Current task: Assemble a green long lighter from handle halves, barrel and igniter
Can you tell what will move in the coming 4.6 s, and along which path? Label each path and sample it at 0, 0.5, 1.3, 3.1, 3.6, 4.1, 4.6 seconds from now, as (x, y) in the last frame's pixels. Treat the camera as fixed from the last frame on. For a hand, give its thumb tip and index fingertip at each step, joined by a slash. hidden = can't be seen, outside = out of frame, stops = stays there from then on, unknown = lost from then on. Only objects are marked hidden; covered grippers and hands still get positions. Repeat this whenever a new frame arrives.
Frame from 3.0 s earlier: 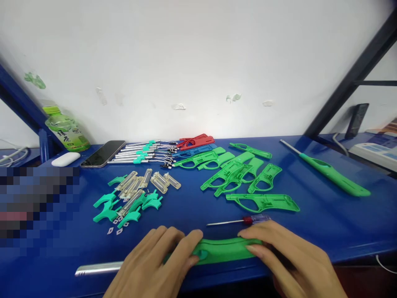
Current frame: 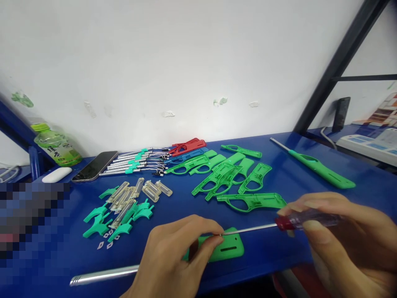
green long lighter: (189, 251) (189, 251) (189, 251) (171, 256) stops
red and clear handled screwdriver: (282, 223) (284, 223) (280, 225) (285, 234) (269, 220) (258, 216) (258, 213)
left hand: (234, 235)/(224, 232) (214, 234)/(223, 238) (214, 236)/(226, 224) (238, 240)/(256, 230) (235, 238)/(250, 229) (231, 237)/(247, 226) (229, 234)/(247, 225)
right hand: (297, 221)/(308, 213) (300, 221)/(316, 214) (297, 226)/(309, 218) (291, 231)/(290, 226) (280, 219)/(280, 209) (266, 209)/(257, 208) (264, 207)/(252, 196)

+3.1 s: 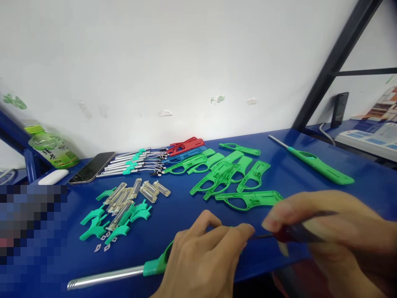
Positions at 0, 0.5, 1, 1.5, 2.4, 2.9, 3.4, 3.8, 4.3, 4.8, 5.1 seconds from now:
green long lighter: (167, 258) (167, 257) (165, 257) (166, 256) (171, 251) (171, 251) stops
red and clear handled screwdriver: (282, 235) (266, 221) (255, 217) (255, 214) (247, 219) (243, 209) (240, 218) (240, 219) (247, 226) (242, 217) (242, 214)
left hand: (236, 240)/(253, 229) (233, 238)/(248, 229) (229, 237)/(245, 226) (227, 234)/(245, 225) (227, 250)/(241, 224) (229, 248)/(240, 230) (226, 233)/(238, 239) (226, 232)/(240, 237) (227, 232)/(239, 234) (227, 233)/(239, 234) (229, 234)/(241, 227)
right hand: (288, 231)/(287, 227) (277, 219)/(276, 210) (263, 209)/(253, 209) (261, 207)/(248, 196) (246, 219)/(238, 209) (235, 218)/(226, 195) (232, 224)/(224, 202) (239, 223)/(226, 200) (261, 222)/(232, 212) (248, 211)/(230, 204) (233, 214)/(238, 206)

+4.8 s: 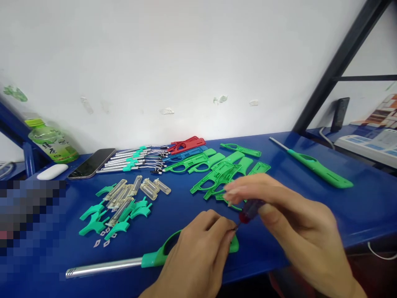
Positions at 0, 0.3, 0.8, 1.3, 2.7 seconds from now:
green long lighter: (169, 249) (169, 249) (168, 250) (189, 246) (189, 248)
red and clear handled screwdriver: (246, 215) (245, 212) (248, 217) (246, 218) (240, 221)
left hand: (227, 231)/(239, 233) (229, 232)/(241, 226) (211, 245)/(236, 226) (191, 253)/(209, 233) (193, 256)/(209, 233)
right hand: (252, 210)/(234, 202) (236, 212)/(243, 203) (242, 211)/(238, 201) (250, 208)/(231, 204) (236, 219)/(229, 207)

